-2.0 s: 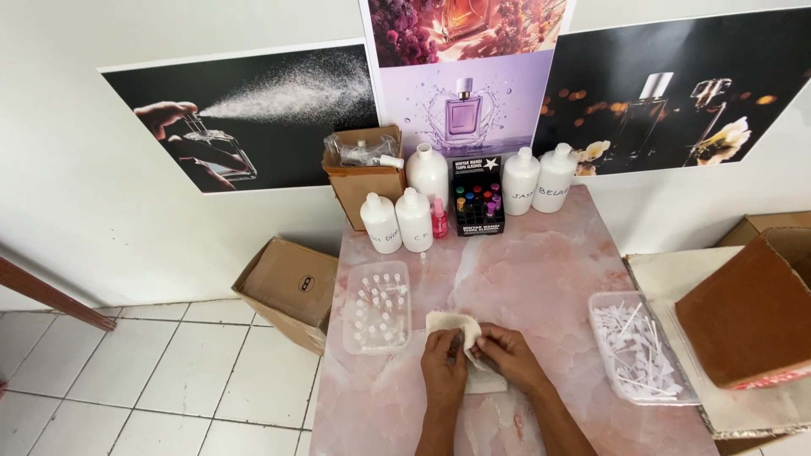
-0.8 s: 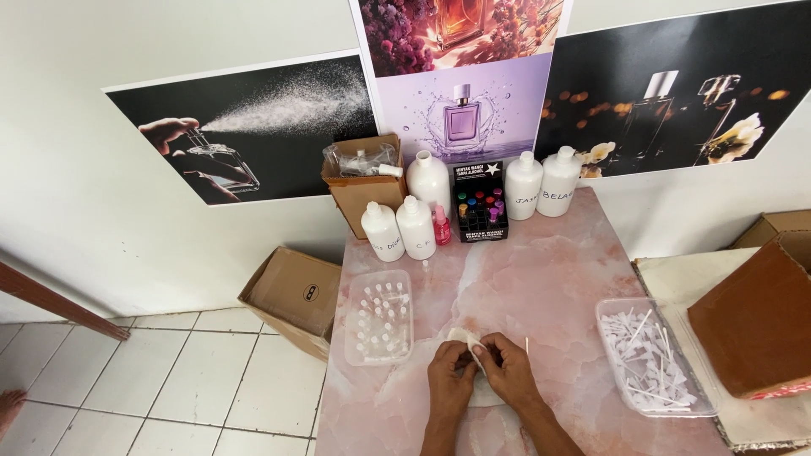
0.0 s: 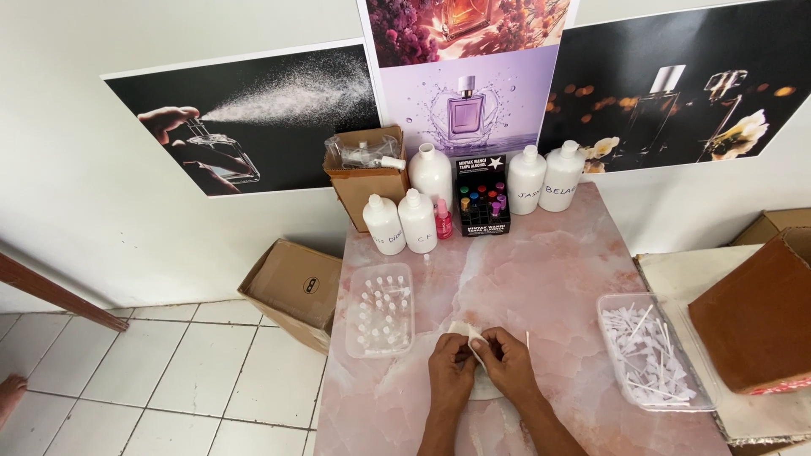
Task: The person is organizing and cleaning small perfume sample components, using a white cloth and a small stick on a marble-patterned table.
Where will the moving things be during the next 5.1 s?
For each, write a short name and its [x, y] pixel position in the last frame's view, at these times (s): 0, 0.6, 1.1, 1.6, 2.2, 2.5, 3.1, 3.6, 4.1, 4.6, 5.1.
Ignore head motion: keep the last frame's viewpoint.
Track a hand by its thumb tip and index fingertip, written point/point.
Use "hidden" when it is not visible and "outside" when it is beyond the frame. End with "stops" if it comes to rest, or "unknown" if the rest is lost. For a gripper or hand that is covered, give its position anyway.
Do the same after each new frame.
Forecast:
left hand: [473, 356]/[477, 344] [472, 357]/[476, 349] [473, 359]/[477, 356] [478, 355]/[478, 341] [472, 356]/[476, 347] [472, 358]/[478, 344] [461, 349]/[462, 326] [464, 347]/[464, 337] [449, 354]/[450, 334] [458, 340]/[464, 348] [465, 342]/[466, 351]
right hand: [475, 341]/[477, 348] [476, 343]/[476, 349] [477, 339]/[474, 342] [481, 341]/[477, 337] [479, 341]/[476, 343] [477, 334]/[479, 347] [473, 348]/[464, 331] [468, 353]/[459, 333] [488, 342]/[468, 335] [473, 361]/[471, 343] [472, 357]/[462, 345]

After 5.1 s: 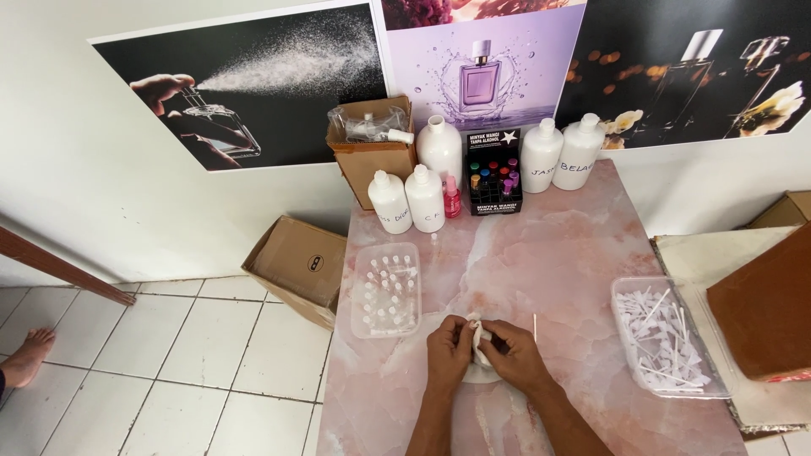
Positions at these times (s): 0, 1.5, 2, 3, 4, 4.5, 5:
white cloth: [479, 347] [483, 353] [479, 367] [481, 357] stops
left hand: [473, 324]/[474, 332] [470, 334]/[475, 333] [472, 325]/[469, 352] [465, 344]/[473, 339] [471, 342]/[476, 339] [463, 334]/[464, 343] [466, 340]/[475, 326]
right hand: [480, 339]/[469, 327] [486, 331]/[476, 337] [486, 348]/[479, 347] [483, 349]/[465, 329] [485, 352]/[467, 326] [479, 344]/[473, 332] [485, 338]/[476, 327]

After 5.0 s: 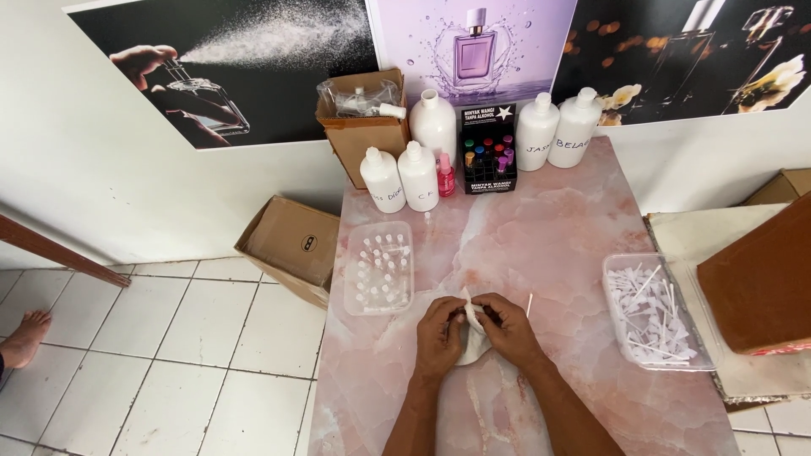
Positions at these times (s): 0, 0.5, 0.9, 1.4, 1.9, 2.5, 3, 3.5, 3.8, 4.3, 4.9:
white cloth: [473, 332] [473, 334] [473, 336] [472, 344] [465, 339] [466, 338] [464, 341] [466, 341] stops
left hand: [458, 315]/[467, 301] [459, 317]/[465, 296] [461, 316]/[462, 312] [463, 309]/[459, 325] [462, 310]/[461, 314] [459, 314]/[462, 311] [461, 314]/[463, 312] [463, 316]/[461, 308] [462, 315]/[462, 301] [460, 316]/[455, 299] [466, 322]/[467, 308]
right hand: [477, 313]/[469, 302] [477, 314]/[466, 303] [476, 316]/[464, 309] [468, 327]/[458, 314] [469, 324]/[453, 309] [468, 324]/[458, 312] [466, 326]/[459, 320] [473, 322]/[454, 311] [466, 328]/[466, 330] [468, 321]/[459, 323] [475, 315]/[468, 314]

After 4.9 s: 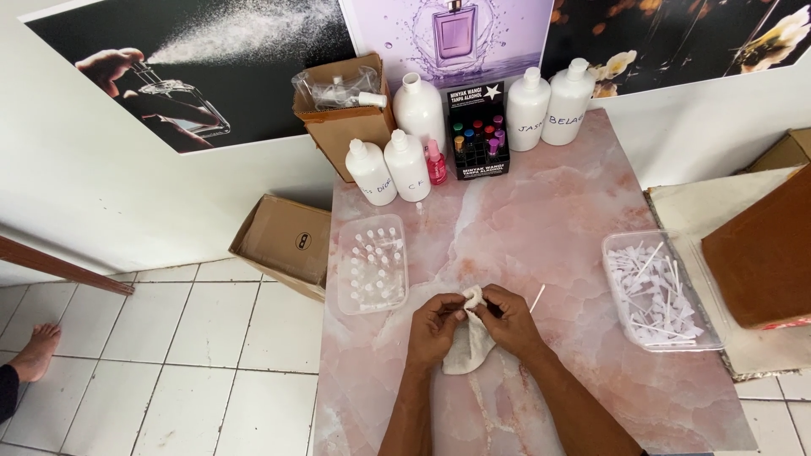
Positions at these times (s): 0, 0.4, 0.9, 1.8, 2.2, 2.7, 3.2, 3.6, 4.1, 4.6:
left hand: [464, 312]/[464, 298] [471, 315]/[468, 303] [465, 311]/[465, 289] [453, 307]/[460, 305] [460, 310]/[462, 305] [460, 307]/[460, 295] [457, 304]/[456, 289] [461, 309]/[451, 287] [468, 314]/[466, 297] [463, 315]/[463, 291]

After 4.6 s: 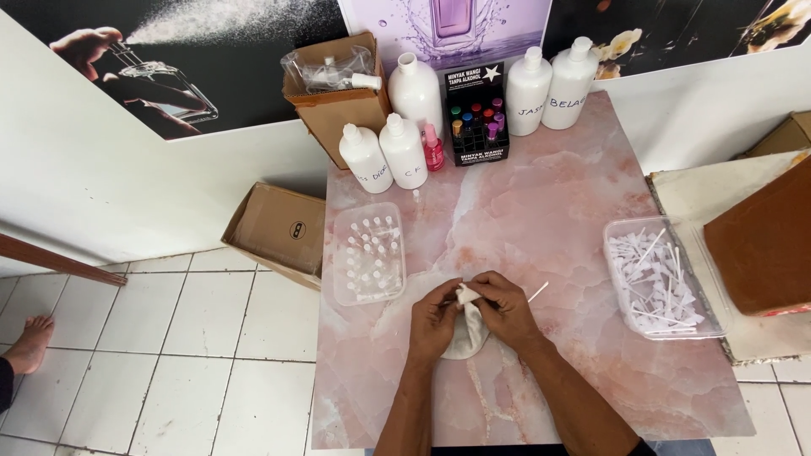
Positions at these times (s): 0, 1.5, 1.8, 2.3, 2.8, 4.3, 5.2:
white cloth: [468, 324] [463, 308] [467, 302] [468, 308] [460, 312] [462, 314] [461, 321]
left hand: [460, 303]/[461, 279] [449, 289]/[441, 273] [458, 294]/[455, 278] [456, 292]/[450, 272] [455, 292]/[446, 274] [447, 288]/[452, 281] [455, 291]/[456, 286]
right hand: [468, 294]/[460, 292] [470, 289]/[464, 282] [477, 282]/[472, 284] [484, 278]/[480, 275] [458, 292]/[450, 285] [467, 296]/[466, 278] [464, 303]/[461, 282]

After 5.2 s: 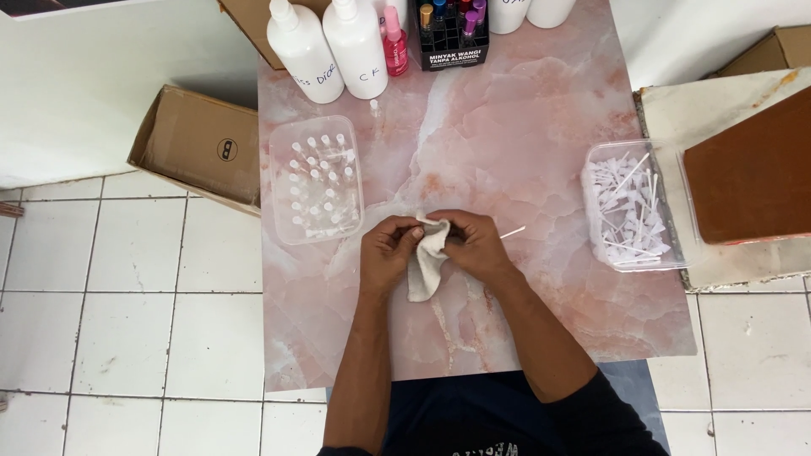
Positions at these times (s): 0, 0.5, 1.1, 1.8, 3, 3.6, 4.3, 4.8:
white cloth: [427, 260] [425, 253] [427, 250] [419, 253] [434, 246] [430, 248] [450, 224] [450, 224]
small clear glass bottle: hidden hidden hidden hidden hidden [414, 225] [432, 227] [427, 228]
thin white stick: [513, 233] [513, 233] [513, 233] [513, 233] [513, 233] [513, 233] [524, 227] [530, 223]
right hand: [431, 240]/[428, 217] [440, 232]/[426, 219] [435, 226]/[428, 218] [437, 238]/[427, 224] [446, 217]/[436, 222] [427, 230]/[429, 204] [501, 244]/[504, 235] [536, 230]/[535, 226]

